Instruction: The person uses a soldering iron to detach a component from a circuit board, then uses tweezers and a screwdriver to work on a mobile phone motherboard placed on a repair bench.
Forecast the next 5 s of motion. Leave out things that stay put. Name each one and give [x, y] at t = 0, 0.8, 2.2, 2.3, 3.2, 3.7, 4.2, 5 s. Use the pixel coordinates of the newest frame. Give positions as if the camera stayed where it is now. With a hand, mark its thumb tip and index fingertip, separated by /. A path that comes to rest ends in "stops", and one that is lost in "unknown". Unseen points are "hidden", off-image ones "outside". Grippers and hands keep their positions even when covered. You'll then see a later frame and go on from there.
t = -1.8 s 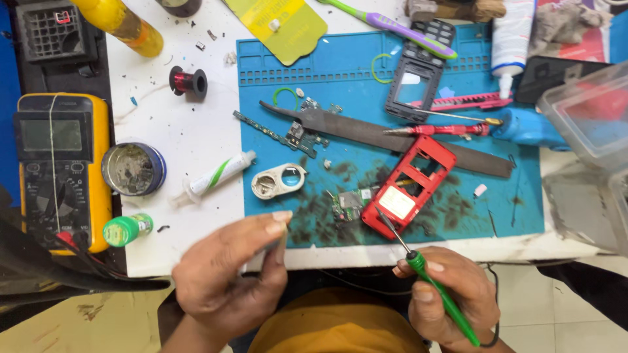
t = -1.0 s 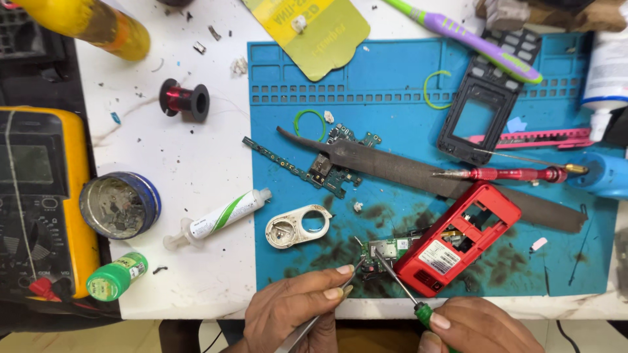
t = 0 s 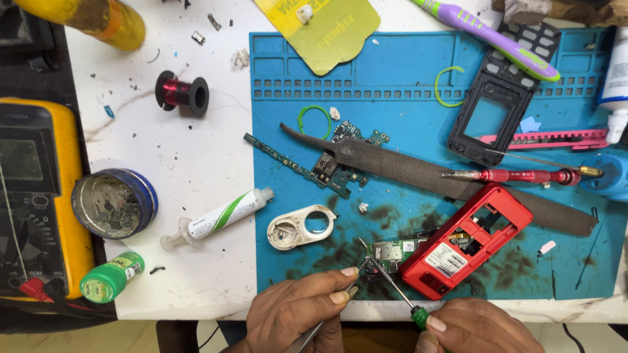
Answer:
green-handled soldering iron: [422, 318] [421, 319] [427, 315] [435, 314] [436, 317] [434, 316] [436, 315] [441, 320]
metal tweezers: [316, 328] [312, 334] [311, 328] [312, 328] [323, 318] stops
right hand: [423, 325]/[431, 309] [423, 323]/[431, 319] [433, 323]/[442, 306] [446, 322]/[454, 305] [448, 336]/[441, 316] [438, 332]/[440, 308] [439, 328]/[443, 309] [450, 331]/[447, 317]

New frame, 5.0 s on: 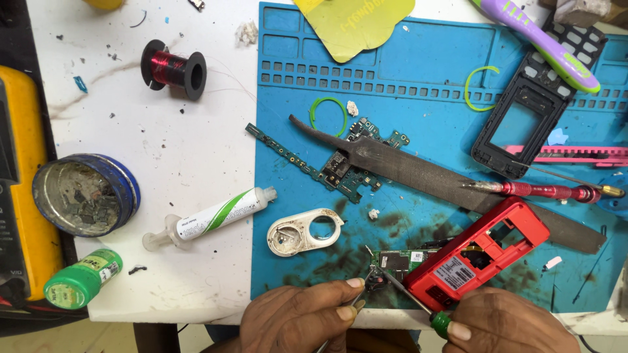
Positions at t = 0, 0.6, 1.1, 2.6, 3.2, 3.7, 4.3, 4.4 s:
right hand: [449, 335]/[449, 322] [451, 337]/[453, 328] [451, 339]/[451, 331] [455, 334]/[457, 327] [447, 341]/[449, 330] [450, 338]/[455, 335] [442, 343]/[446, 334] [439, 343]/[445, 331]

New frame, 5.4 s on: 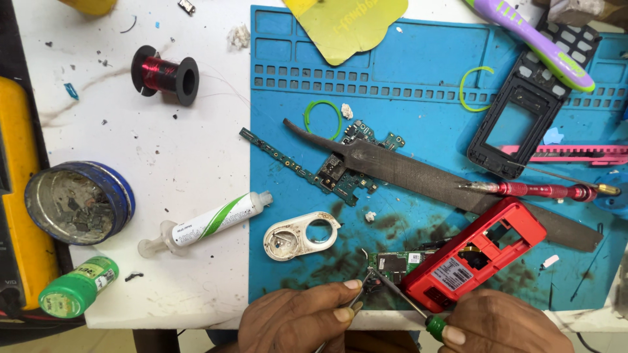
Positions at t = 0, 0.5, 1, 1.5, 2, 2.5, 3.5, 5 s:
green-handled soldering iron: [437, 327] [437, 328] [440, 330] [435, 326] [436, 329] [436, 327] [437, 329] outside
metal tweezers: [331, 332] [330, 331] [330, 332] [329, 329] [330, 331] [330, 331] [330, 332] outside
red phone housing: [472, 256] [472, 256] [472, 256] [472, 256] [472, 256] [472, 256] [472, 256] [491, 280]
left hand: [351, 307]/[337, 305] [350, 306]/[335, 302] [349, 309]/[336, 304] [350, 308]/[336, 305] [349, 310]/[337, 305] [350, 309]/[337, 303] [349, 308]/[334, 304] outside/[377, 352]
right hand: [452, 339]/[455, 327] [450, 340]/[451, 330] [451, 339]/[461, 340] [451, 337]/[455, 330] [450, 336]/[458, 337] [447, 343]/[448, 335] [444, 338]/[459, 341] outside

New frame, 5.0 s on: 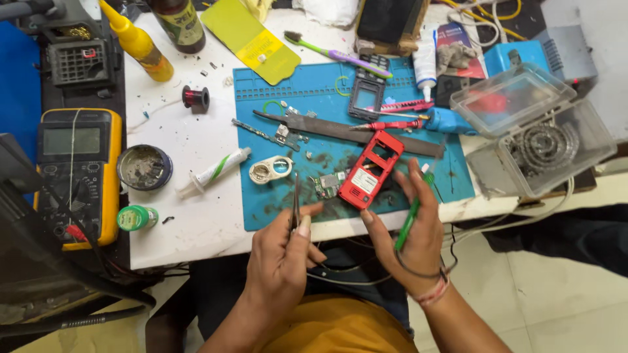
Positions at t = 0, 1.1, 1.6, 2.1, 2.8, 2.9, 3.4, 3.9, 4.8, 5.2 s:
green-handled soldering iron: [423, 186] [457, 228] [455, 260] [438, 282] [391, 276] [396, 262] [389, 260] [385, 272] [400, 200] [413, 155]
metal tweezers: [296, 207] [266, 163] [209, 160] stops
red phone housing: [372, 170] [362, 198] stops
white cable with thin red and white leads: hidden hidden hidden [260, 268] [316, 266] [317, 263] [322, 267] [342, 286] [345, 227] [320, 168]
left hand: [304, 223]/[320, 215] [277, 182]/[267, 174] [256, 234]/[241, 232] [256, 263]/[241, 275] [312, 263]/[306, 251] [315, 264]/[308, 251] [321, 269]/[313, 261] [334, 298]/[337, 278] [341, 236]/[342, 220] [318, 173]/[316, 168]
right hand: [366, 217]/[415, 175] [397, 244]/[444, 225] [409, 265]/[445, 256] [392, 284]/[428, 283] [343, 298]/[379, 286] [350, 288]/[382, 274] [346, 288]/[380, 265] [350, 287]/[372, 283] [374, 231]/[398, 219] [436, 180]/[430, 151]

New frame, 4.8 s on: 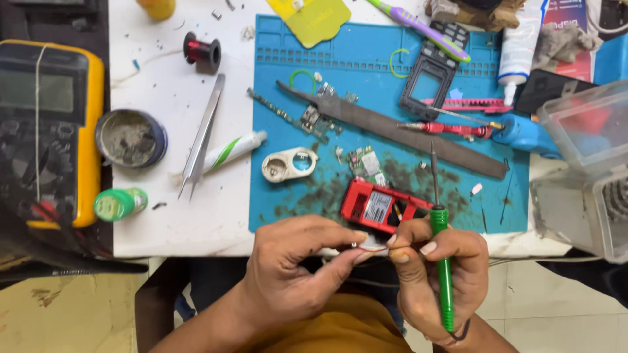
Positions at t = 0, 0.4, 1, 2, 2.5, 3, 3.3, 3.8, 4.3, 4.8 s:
green-handled soldering iron: [440, 226] [471, 168] [420, 175] [411, 181] [409, 180] [409, 175] [408, 177] [411, 180] [406, 179] [403, 181]
white cable with thin red and white leads: [361, 247] [343, 165] [348, 150] [351, 155] stops
left hand: [355, 262]/[360, 245] [340, 172]/[337, 164] [343, 159]/[338, 148] [348, 164]/[340, 155] [349, 164]/[342, 156] [349, 163]/[341, 154] [348, 162]/[341, 153] [348, 163]/[340, 153] stops
right hand: [396, 255]/[430, 249] [499, 215]/[496, 166] [420, 175]/[429, 171] [406, 187]/[416, 174] [406, 188]/[414, 172] [409, 188]/[410, 168] [405, 197]/[409, 172] [411, 194]/[414, 173] [404, 187]/[412, 173] [402, 194]/[403, 178]

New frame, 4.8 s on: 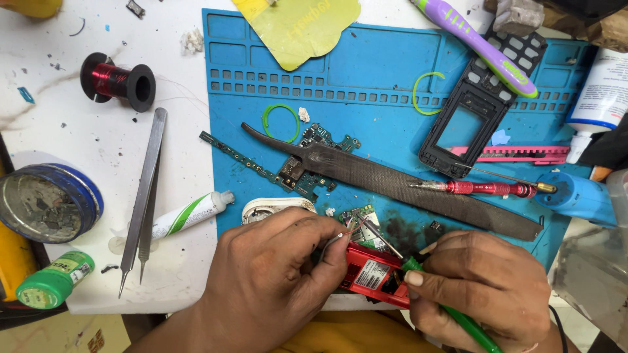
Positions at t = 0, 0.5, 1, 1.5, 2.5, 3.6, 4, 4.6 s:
green-handled soldering iron: [415, 269] [446, 271] [454, 269] outside outside outside [388, 342] [370, 326]
red phone housing: [383, 278] [383, 278] [383, 278] [383, 278] [409, 299] [423, 264] stops
small green phone motherboard: [363, 227] [363, 227] [363, 227] [363, 227] [365, 251] [341, 264] stops
white folding magnifier loupe: [278, 209] [278, 209] [278, 209] [278, 209] hidden [270, 274] [283, 295] [299, 299]
white cable with thin red and white leads: [346, 231] [339, 233] [334, 230] [364, 348] hidden hidden hidden hidden
left hand: [343, 246]/[334, 231] [339, 245]/[333, 234] [334, 238]/[324, 230] [365, 349]/[364, 332] [332, 306]/[366, 264] [277, 307]/[255, 277] [292, 311]/[268, 279] [309, 304]/[289, 276]
right hand: [411, 281]/[416, 273] [441, 271]/[460, 264] [450, 268]/[472, 261] outside outside outside [394, 347]/[412, 339] [376, 326]/[392, 320]

